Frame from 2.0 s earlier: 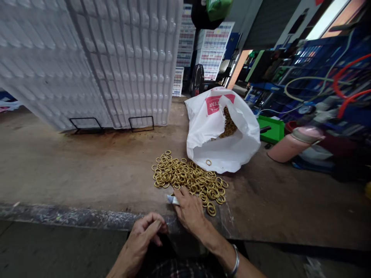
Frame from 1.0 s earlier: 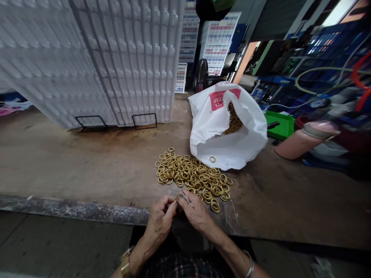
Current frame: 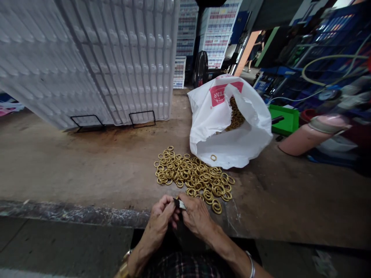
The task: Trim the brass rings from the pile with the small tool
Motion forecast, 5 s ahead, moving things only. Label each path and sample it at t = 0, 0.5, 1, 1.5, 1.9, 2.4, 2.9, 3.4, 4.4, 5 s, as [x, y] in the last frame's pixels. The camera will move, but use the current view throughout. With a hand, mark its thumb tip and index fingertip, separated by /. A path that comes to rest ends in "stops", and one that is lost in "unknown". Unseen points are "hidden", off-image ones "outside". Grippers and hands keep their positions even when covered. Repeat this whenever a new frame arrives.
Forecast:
small white-handled trimming knife: [180, 204] [178, 203] [193, 193] [191, 203] [190, 204] [191, 199] [184, 208] [183, 201] stops
brass ring: [176, 201] [174, 212] [172, 211] hidden hidden hidden hidden [156, 222] hidden hidden
brass ring: hidden hidden hidden [179, 201] [178, 205] [179, 206] [178, 206] [161, 205] hidden hidden
brass ring: hidden hidden [181, 196] [181, 196] [181, 196] [181, 196] [181, 196] [181, 196] [176, 205] [174, 205]
left hand: [175, 201]/[177, 207] [175, 216]/[175, 224] [173, 209]/[174, 206] [179, 202]/[179, 204] [179, 207]/[181, 211] [179, 205]/[178, 215] [177, 203]/[176, 214] [162, 200]/[164, 207] [168, 200]/[168, 204] [175, 206]/[173, 213]
right hand: [186, 208]/[178, 208] [186, 209]/[178, 206] [196, 196]/[192, 190] [182, 198]/[180, 201] [180, 199]/[183, 210] [183, 200]/[179, 206] [188, 214]/[180, 211] [187, 203]/[180, 195] [179, 199]/[177, 204] [177, 200]/[179, 212]

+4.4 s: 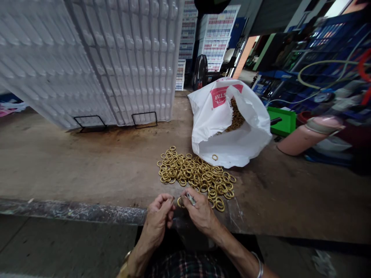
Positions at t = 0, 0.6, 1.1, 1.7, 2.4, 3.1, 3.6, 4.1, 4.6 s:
small white-handled trimming knife: [191, 199] [190, 198] [189, 198] [184, 206] [183, 202] [188, 201] [189, 201] [183, 208] [182, 209]
brass ring: [181, 202] [179, 202] [179, 202] [179, 201] [176, 206] [177, 210] [178, 207] [174, 203] [176, 204]
left hand: [173, 197]/[172, 201] [180, 203]/[178, 209] [179, 200]/[178, 210] [175, 200]/[176, 209] [177, 207]/[177, 220] [178, 209]/[178, 220] [176, 206]/[178, 218] [172, 201]/[173, 212] [175, 204]/[174, 216]
right hand: [183, 196]/[181, 201] [182, 197]/[184, 209] [182, 197]/[183, 207] [186, 209]/[180, 210] [188, 209]/[182, 207] [178, 200]/[182, 211] [179, 199]/[181, 211] [184, 209]/[178, 211] [185, 212]/[177, 211]

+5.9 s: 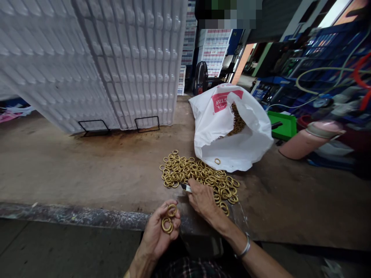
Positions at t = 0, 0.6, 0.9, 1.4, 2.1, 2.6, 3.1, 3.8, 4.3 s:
small white-handled trimming knife: [187, 188] [183, 210] [185, 208] [186, 205] [188, 205] [190, 201] stops
left hand: [170, 205]/[174, 204] [175, 203]/[176, 206] [178, 204]/[177, 212] [179, 210]/[181, 215] [181, 209]/[182, 218] [181, 206]/[180, 216] [180, 204]/[179, 217] stops
right hand: [194, 192]/[189, 189] [183, 206]/[181, 208] [183, 207]/[181, 208] [178, 203]/[183, 212] [181, 201]/[186, 212] [182, 198]/[185, 210] stops

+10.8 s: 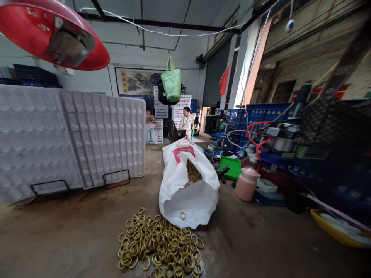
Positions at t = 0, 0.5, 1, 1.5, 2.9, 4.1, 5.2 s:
small white-handled trimming knife: hidden hidden outside outside [145, 261] outside hidden

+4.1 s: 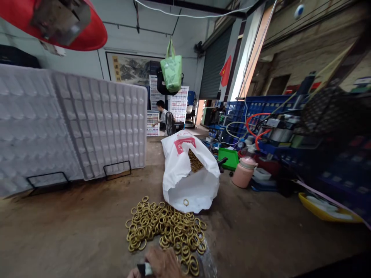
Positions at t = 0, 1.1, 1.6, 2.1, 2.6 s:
small white-handled trimming knife: [146, 269] hidden [153, 257] [156, 269] outside
brass ring: hidden hidden [141, 272] outside outside

